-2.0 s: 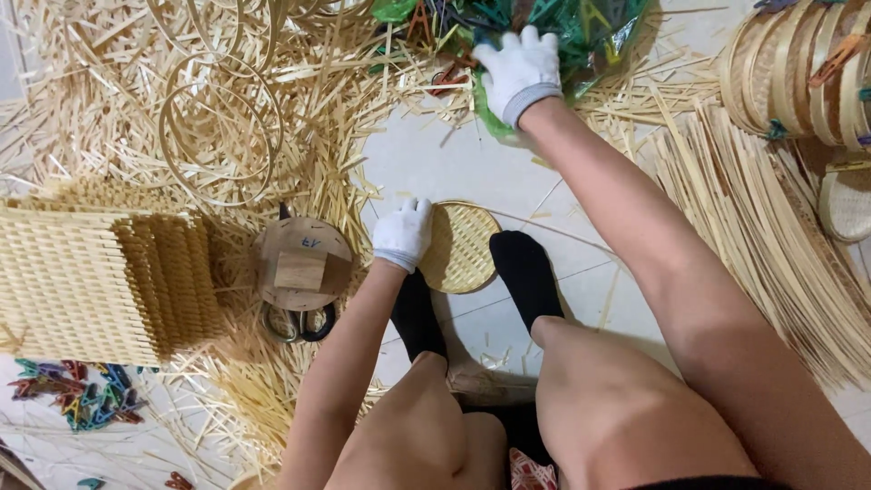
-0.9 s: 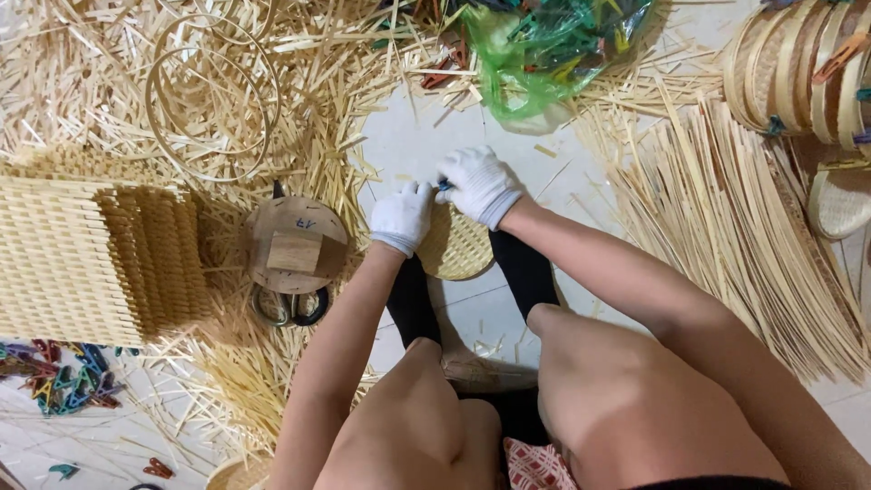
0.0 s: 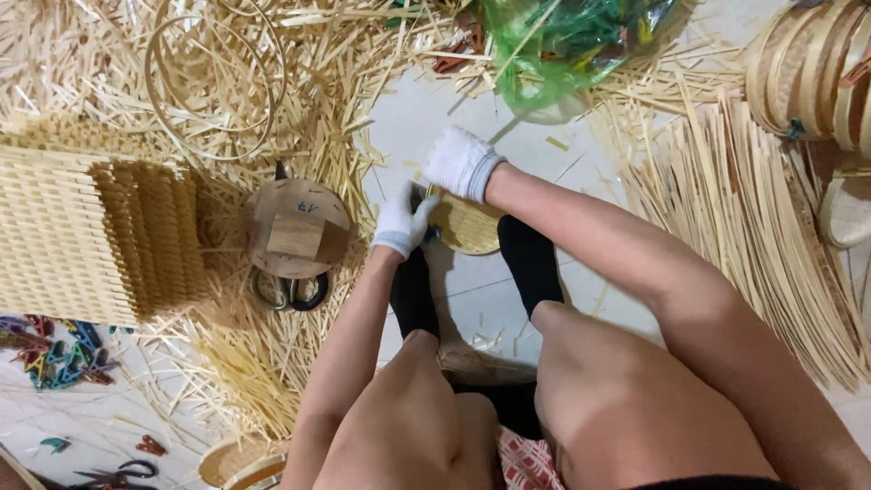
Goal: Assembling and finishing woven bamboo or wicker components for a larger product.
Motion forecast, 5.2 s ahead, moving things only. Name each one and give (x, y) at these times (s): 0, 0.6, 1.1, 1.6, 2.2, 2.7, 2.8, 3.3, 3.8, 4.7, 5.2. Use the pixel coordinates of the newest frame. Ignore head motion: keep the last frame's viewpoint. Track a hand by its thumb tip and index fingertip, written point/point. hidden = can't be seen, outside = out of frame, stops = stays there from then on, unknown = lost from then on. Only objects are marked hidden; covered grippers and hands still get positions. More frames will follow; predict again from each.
blue plastic clothespin: (434, 234) (433, 255) (438, 261) (439, 261) (483, 258) (484, 258) (482, 259) (479, 257) (504, 214) hidden hidden
left hand: (435, 199)/(424, 198) (429, 217)/(420, 214) (433, 192)/(429, 189) (435, 187)/(448, 169) (418, 210)/(409, 178) (426, 182)/(421, 180) (425, 183)/(421, 182) (431, 178)/(448, 157) (412, 209)/(405, 184) (415, 187)/(409, 176) (409, 181)/(418, 161)
right hand: (436, 173)/(436, 166) (481, 172)/(482, 165) (467, 178)/(469, 169) (469, 179)/(465, 169) (477, 171)/(476, 160) (474, 168)/(477, 163) (471, 169)/(479, 166) (469, 167)/(476, 162) (469, 170)/(471, 151) (470, 164)/(474, 161) (471, 156)/(479, 157)

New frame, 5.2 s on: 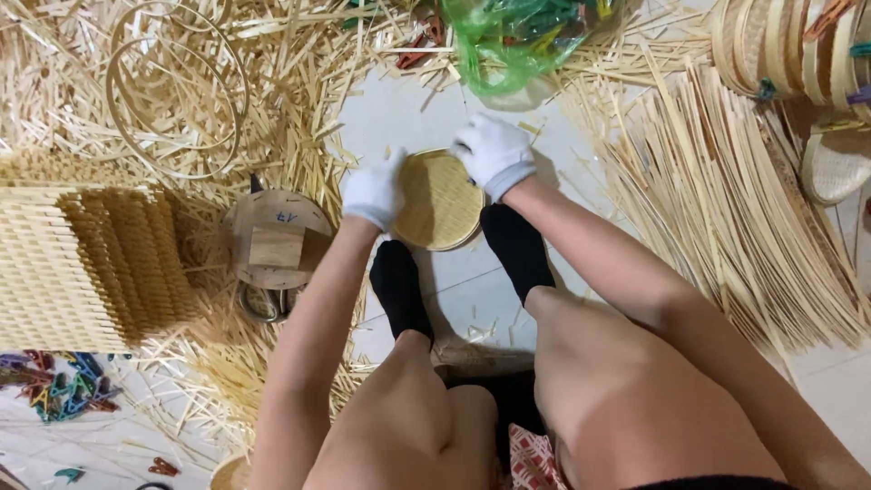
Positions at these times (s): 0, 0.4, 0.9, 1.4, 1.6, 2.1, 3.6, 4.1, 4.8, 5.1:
small round woven bamboo tray: (437, 200) (449, 214) (449, 219) (448, 220) (448, 221) (448, 221) outside outside hidden hidden
blue plastic clothespin: hidden hidden hidden hidden (451, 166) (450, 178) outside outside hidden hidden
square woven bamboo mat: (38, 269) (38, 269) (38, 269) (38, 269) (38, 269) (38, 269) (38, 269) (38, 269) (38, 269) outside
left hand: (394, 179)/(401, 158) (399, 215)/(413, 170) (408, 200)/(420, 172) (415, 195)/(420, 178) (415, 193)/(420, 176) (417, 192)/(422, 175) (376, 200)/(377, 189) (376, 196)/(378, 185) (158, 210)/(117, 197) (95, 191)/outside
right hand: (452, 149)/(460, 150) (456, 171)/(452, 168) (448, 171)/(449, 170) (448, 178)/(452, 170) (446, 177)/(456, 169) (452, 187)/(454, 170) outside (530, 67)/(510, 70) (461, 241)/(455, 237) (466, 247)/(461, 245)

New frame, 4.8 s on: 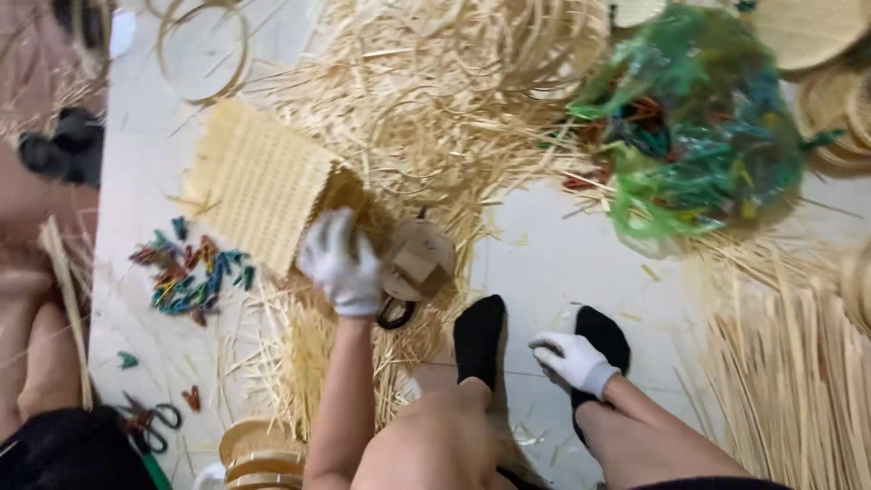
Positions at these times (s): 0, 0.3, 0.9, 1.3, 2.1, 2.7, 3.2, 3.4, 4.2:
square woven bamboo mat: (259, 184) (246, 206) (396, 204) (532, 279) (530, 304) (520, 294) stops
round wooden disc with block handle: (415, 259) (415, 259) (417, 260) (419, 261) (416, 273) (496, 327) (528, 312) stops
left hand: (362, 228)/(349, 210) (327, 201)/(265, 177) (452, 288)/(451, 261) (443, 270)/(443, 255) (448, 266)/(423, 231) (508, 341)/(511, 294) (537, 334)/(529, 278) stops
right hand: (537, 352)/(532, 348) (538, 360)/(532, 357) (584, 285)/(538, 274) (578, 295)/(564, 280) (570, 316)/(560, 307) (567, 309)/(562, 296) (572, 308)/(576, 303) stops

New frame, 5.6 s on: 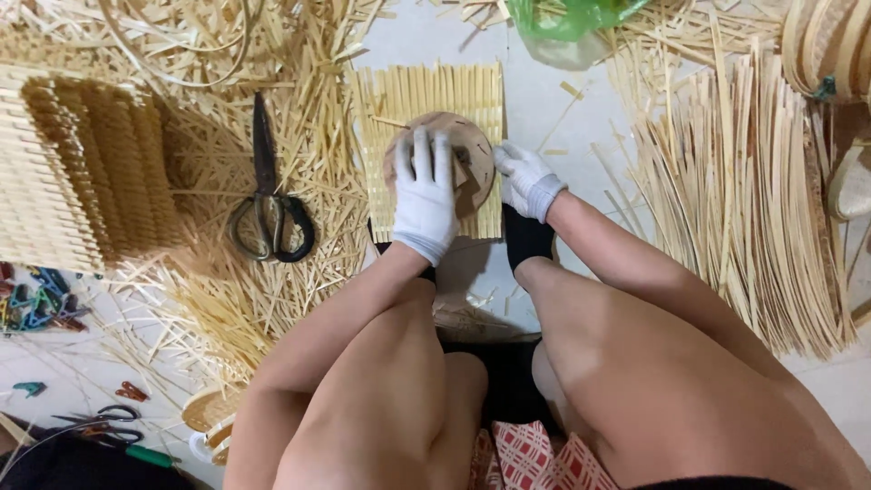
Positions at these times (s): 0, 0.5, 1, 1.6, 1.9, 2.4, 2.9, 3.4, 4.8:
left hand: (451, 194)/(434, 134) (443, 194)/(444, 137) (452, 194)/(439, 137) (380, 136)/(335, 86) (355, 101)/(359, 107) (286, 101)/(288, 104) (235, 72)/(248, 88) (305, 112)/(308, 109) (210, 303)/(176, 296)
right hand: (494, 150)/(493, 142) (493, 151)/(498, 141) (467, 157)/(458, 149) (470, 171)/(457, 154) (470, 173)/(457, 157) (468, 171)/(457, 157) (466, 172)/(456, 160) (468, 170)/(458, 158) (464, 178)/(456, 155)

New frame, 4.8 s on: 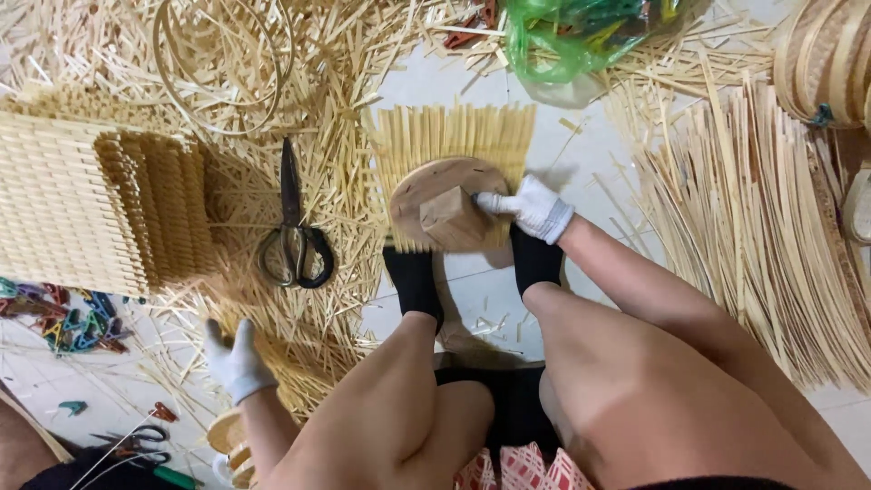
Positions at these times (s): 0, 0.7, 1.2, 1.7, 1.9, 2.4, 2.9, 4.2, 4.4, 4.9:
square woven bamboo mat: (450, 174) (464, 178) (467, 171) (465, 169) (461, 168) (460, 168) (460, 168) (470, 183) stops
left hand: (247, 320)/(217, 313) (371, 226)/(376, 192) (437, 212)/(460, 178) (440, 222)/(463, 171) (437, 218)/(463, 175) (437, 216)/(463, 179) (435, 217)/(463, 178) (443, 152)/(423, 115) (442, 153)/(422, 111) (439, 161)/(423, 119)
right hand: (482, 203)/(474, 182) (510, 189)/(476, 198) (505, 220)/(485, 165) (496, 224)/(481, 165) (497, 220)/(481, 165) (498, 214)/(478, 162) (504, 220)/(477, 166) (491, 188)/(476, 99) (489, 190)/(478, 104) (486, 184)/(478, 118)

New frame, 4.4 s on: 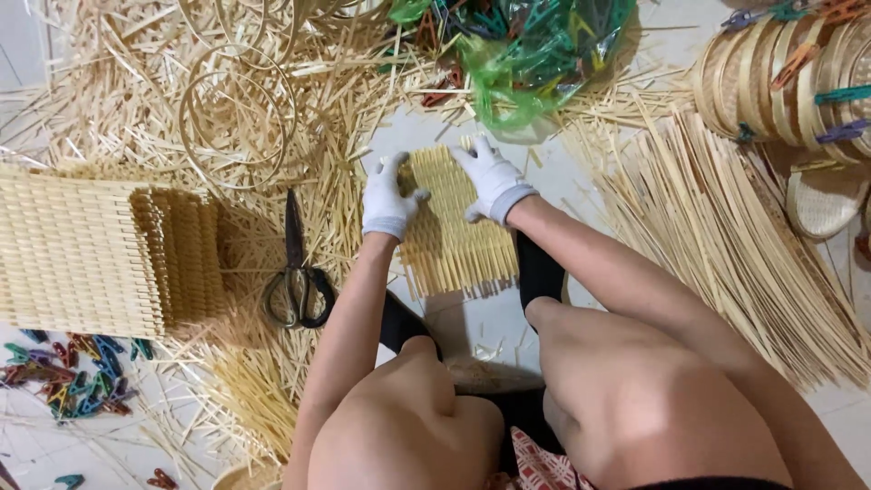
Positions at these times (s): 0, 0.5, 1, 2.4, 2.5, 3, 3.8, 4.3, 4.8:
square woven bamboo mat: (453, 218) (450, 213) (447, 211) (444, 217) (444, 217) (447, 222) (445, 218) (442, 203) (442, 203)
thin bamboo ring: (231, 131) (231, 131) (231, 131) (231, 131) (231, 131) (231, 131) (228, 122) (426, 209) (447, 197)
left hand: (426, 193)/(405, 158) (424, 200)/(407, 165) (465, 268)/(448, 207) (418, 229)/(428, 200) (418, 224)/(409, 204) (418, 221)/(395, 205) (268, 170)/(261, 165) (383, 219)/(370, 203) (392, 197)/(385, 182)
right hand: (471, 221)/(453, 148) (468, 216)/(455, 160) (465, 269)/(458, 200) (469, 214)/(487, 189) (468, 215)/(491, 188) (477, 211)/(500, 190) (474, 217)/(441, 206) (470, 195)/(466, 178) (485, 181)/(488, 159)

